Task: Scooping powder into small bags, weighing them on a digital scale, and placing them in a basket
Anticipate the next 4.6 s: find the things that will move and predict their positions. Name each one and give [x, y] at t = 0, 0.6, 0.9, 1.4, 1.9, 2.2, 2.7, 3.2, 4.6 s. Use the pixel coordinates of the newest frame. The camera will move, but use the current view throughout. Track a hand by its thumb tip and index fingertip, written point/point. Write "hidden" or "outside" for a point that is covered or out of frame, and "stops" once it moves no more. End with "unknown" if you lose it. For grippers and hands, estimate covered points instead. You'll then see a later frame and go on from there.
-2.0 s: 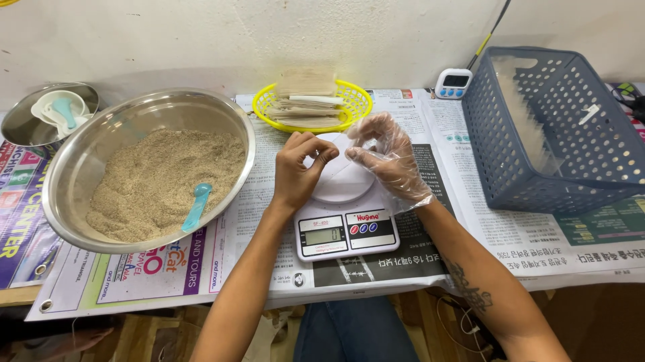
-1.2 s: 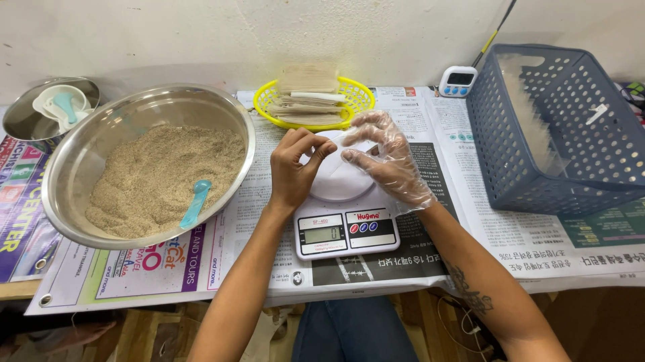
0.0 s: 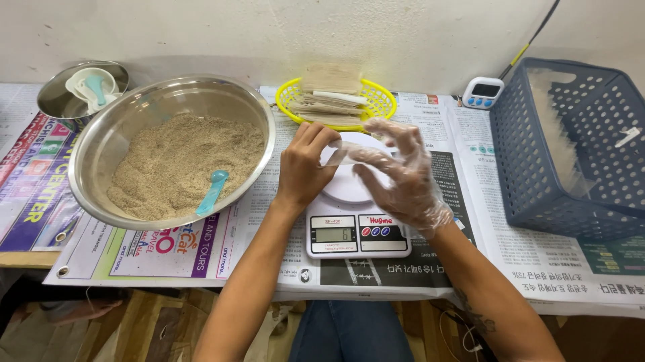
small clear plastic bag: [338, 154] [153, 111] [126, 128] [105, 130] [105, 129] [119, 128] [142, 130] [155, 134] [154, 139]
light blue plastic measuring scoop: [213, 192] [213, 192] [208, 186] [222, 147] [184, 185] [207, 126] [231, 129] [262, 135] [152, 132]
left hand: [340, 147]/[337, 145] [165, 102]/[147, 99] [130, 123]/[123, 125] [126, 124]/[109, 128] [130, 125]/[113, 128] [139, 129]/[122, 130] [158, 136]/[141, 136] [158, 143]/[148, 138] [177, 149]/[151, 145]
right hand: [358, 165]/[352, 157] [291, 194]/[287, 187] [200, 227]/[181, 205] [234, 132]/[215, 129] [186, 151]/[178, 147] [204, 112]/[202, 110] [208, 94]/[218, 99] [252, 116]/[246, 123] [144, 114]/[127, 118]

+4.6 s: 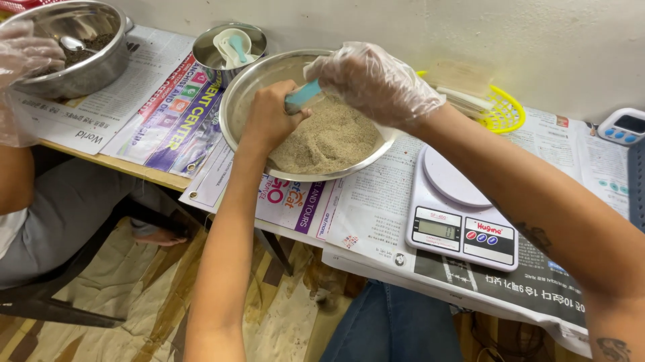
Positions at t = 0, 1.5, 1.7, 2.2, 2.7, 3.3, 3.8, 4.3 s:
small clear plastic bag: [297, 101] [308, 95] [303, 94] [266, 81] [272, 80] [332, 75] [504, 119] [484, 145]
light blue plastic measuring scoop: [305, 94] [350, 65] [323, 76] [351, 26] [341, 118] [342, 157] stops
left hand: [311, 114]/[294, 106] [316, 119]/[302, 110] [317, 115]/[301, 107] [285, 75]/[292, 74] [278, 65]/[292, 72] [337, 57]/[367, 56] [526, 118]/[531, 102] [482, 166]/[479, 143]
right hand: [323, 74]/[307, 75] [377, 39]/[370, 46] [341, 53]/[329, 61] [393, 5]/[378, 19] [355, 91]/[373, 107] [396, 108]/[390, 98] [490, 149]/[490, 130] [487, 150]/[488, 144]

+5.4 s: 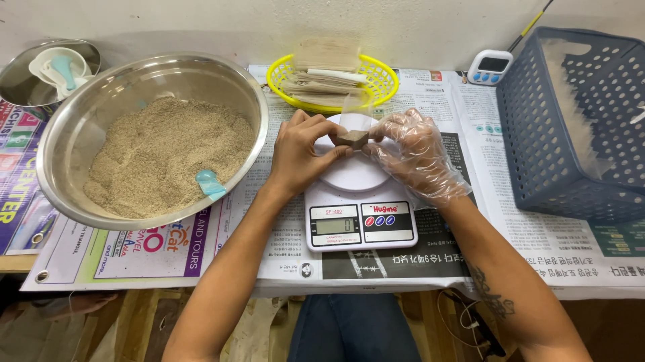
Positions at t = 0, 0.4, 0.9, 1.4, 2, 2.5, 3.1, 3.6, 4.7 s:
right hand: [367, 145]/[371, 140] [359, 151]/[363, 135] [362, 140]/[363, 136] [364, 142]/[363, 139] [355, 147]/[354, 144] [358, 139]/[361, 138] [366, 130]/[368, 129] [358, 145]/[359, 139] [358, 144]/[364, 139]

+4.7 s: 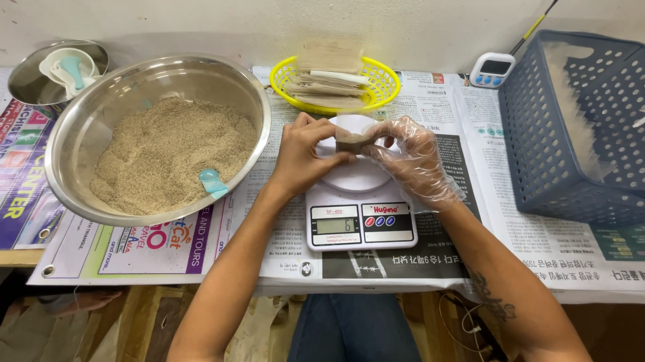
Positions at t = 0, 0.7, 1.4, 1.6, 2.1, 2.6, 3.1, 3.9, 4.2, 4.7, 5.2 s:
small clear plastic bag: [352, 137] [354, 136] [354, 137] [356, 140] [357, 137] [361, 145] [359, 149] [358, 154] stops
left hand: [357, 155]/[349, 141] [359, 148]/[349, 145] [354, 145]/[346, 142] [353, 137]/[349, 142] [355, 144]/[343, 144] [351, 132]/[347, 140] [352, 139]/[349, 140] [344, 129]/[340, 117] [339, 127]/[336, 115] stops
right hand: [358, 143]/[364, 138] [357, 147]/[360, 144] [368, 141]/[365, 139] [367, 141]/[364, 140] [369, 140]/[365, 138] [369, 132]/[369, 131] [371, 141]/[374, 119] [370, 143]/[373, 121] [367, 143]/[373, 125] [382, 124]/[389, 118] [382, 126]/[386, 121]

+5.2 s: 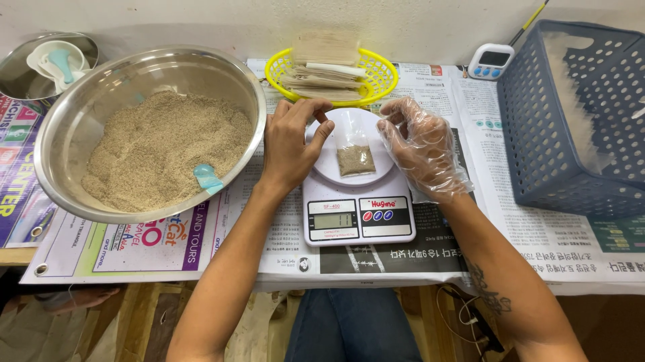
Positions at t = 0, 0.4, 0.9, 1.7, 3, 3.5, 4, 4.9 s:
left hand: [333, 120]/[331, 104] [332, 119]/[331, 104] [332, 119]/[331, 103] [330, 119]/[330, 105] [327, 119]/[312, 133] [326, 116]/[317, 115] [328, 120]/[320, 131] [348, 127]/[343, 131]
right hand: [379, 120]/[384, 114] [380, 123]/[384, 115] [380, 121]/[383, 115] [380, 122]/[384, 116] [392, 114]/[390, 111] [389, 115]/[390, 120] [389, 122]/[389, 114] [369, 133]/[375, 101]

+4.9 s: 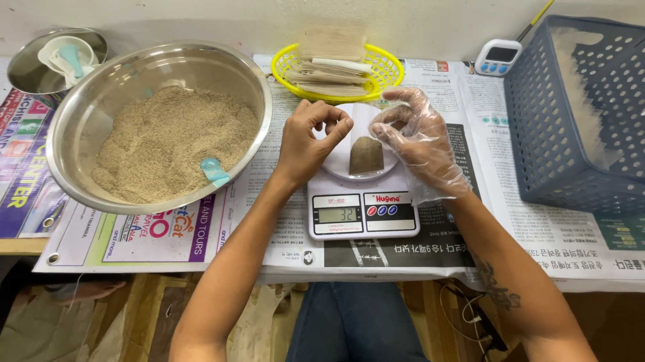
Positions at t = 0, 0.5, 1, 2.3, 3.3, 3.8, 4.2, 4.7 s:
small clear plastic bag: [365, 145] [372, 123] [346, 109] [158, 90] [179, 112] [157, 94] [106, 92] [154, 75]
light blue plastic measuring scoop: [215, 171] [215, 171] [215, 171] [223, 81] [190, 108] [202, 70] [199, 103] [200, 170]
left hand: [353, 123]/[348, 127] [372, 151]/[361, 113] [363, 134]/[349, 140] [171, 119]/[163, 105] [155, 120]/[172, 114] [149, 116]/[154, 106] [123, 115]/[118, 102] [180, 104]/[164, 76]
right hand: [373, 129]/[380, 97] [385, 117]/[389, 109] [400, 99]/[397, 95] [243, 70]/[243, 53] [201, 89]/[179, 89] [235, 58]/[226, 63] [234, 80]/[203, 84] [214, 95]/[209, 81]

